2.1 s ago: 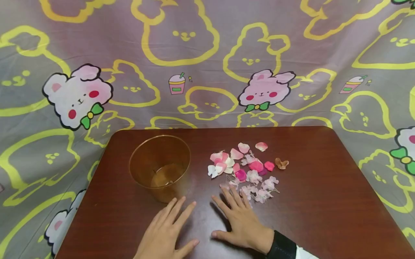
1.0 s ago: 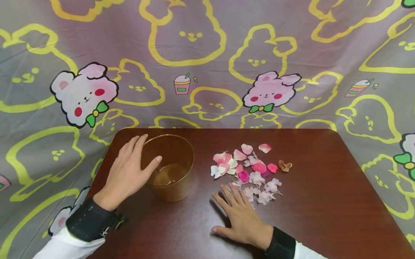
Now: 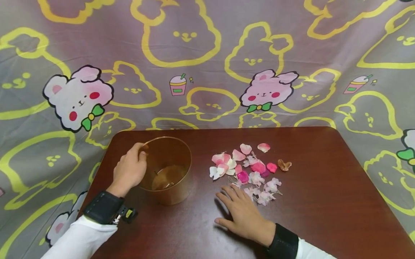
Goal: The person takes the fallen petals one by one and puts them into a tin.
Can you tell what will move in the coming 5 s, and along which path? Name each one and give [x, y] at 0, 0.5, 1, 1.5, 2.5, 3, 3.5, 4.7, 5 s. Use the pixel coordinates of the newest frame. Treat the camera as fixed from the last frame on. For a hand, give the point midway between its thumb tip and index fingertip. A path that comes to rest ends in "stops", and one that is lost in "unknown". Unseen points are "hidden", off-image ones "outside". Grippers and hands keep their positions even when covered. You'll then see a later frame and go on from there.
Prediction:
pale pink petal: [246, 149] [246, 149] [246, 149] [246, 149] [244, 146] [246, 148] [246, 142] [215, 143] [207, 146]
right hand: [207, 203] [212, 196] [226, 175] [231, 158] [235, 149] [240, 151] [237, 143] [209, 146] [202, 148]

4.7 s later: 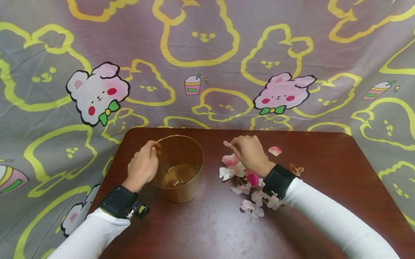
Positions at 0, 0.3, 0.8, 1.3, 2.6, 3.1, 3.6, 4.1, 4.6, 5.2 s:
pale pink petal: [228, 144] [219, 146] [213, 146] [205, 145] [179, 174] stops
right hand: [220, 146] [214, 148] [208, 149] [200, 147] [185, 161] [193, 154] [203, 151] [217, 147] [226, 149] [232, 157]

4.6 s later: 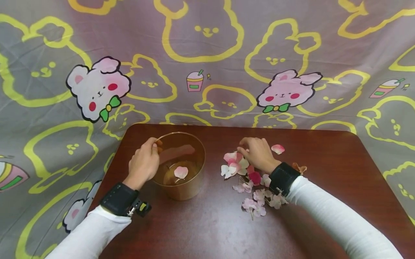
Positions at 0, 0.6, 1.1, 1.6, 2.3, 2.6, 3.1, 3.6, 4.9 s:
cream white petal: [243, 166] [243, 166] [243, 166] [244, 164] [246, 159] [245, 157] [245, 153] [244, 152] [224, 162]
right hand: [228, 147] [234, 155] [234, 161] [236, 158] [235, 151] [234, 150] [233, 146] [232, 144] [214, 152]

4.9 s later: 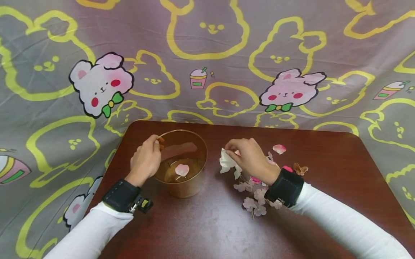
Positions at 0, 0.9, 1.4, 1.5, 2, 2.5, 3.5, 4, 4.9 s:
cream white petal: [227, 160] [211, 158] [199, 156] [197, 155] [196, 157] [190, 186] stops
right hand: [216, 150] [201, 149] [189, 147] [188, 146] [186, 149] [184, 152] [195, 143] [205, 142] [220, 142]

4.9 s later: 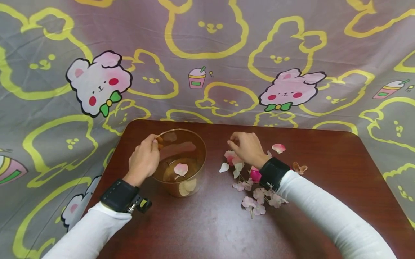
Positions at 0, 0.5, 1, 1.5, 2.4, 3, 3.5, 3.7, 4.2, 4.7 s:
pink and white petal: [279, 147] [279, 147] [279, 147] hidden hidden [277, 149] [277, 148] [276, 148] [273, 144] [264, 141]
right hand: [220, 141] [228, 139] [235, 140] [243, 139] [261, 142] [268, 148] [266, 148] [266, 147] [263, 143] [254, 140]

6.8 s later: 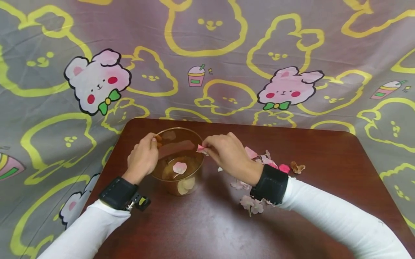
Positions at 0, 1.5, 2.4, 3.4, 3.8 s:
pink and white petal: [202, 150] [188, 182] stops
right hand: [195, 148] [191, 146] [215, 142] [232, 158] [231, 158]

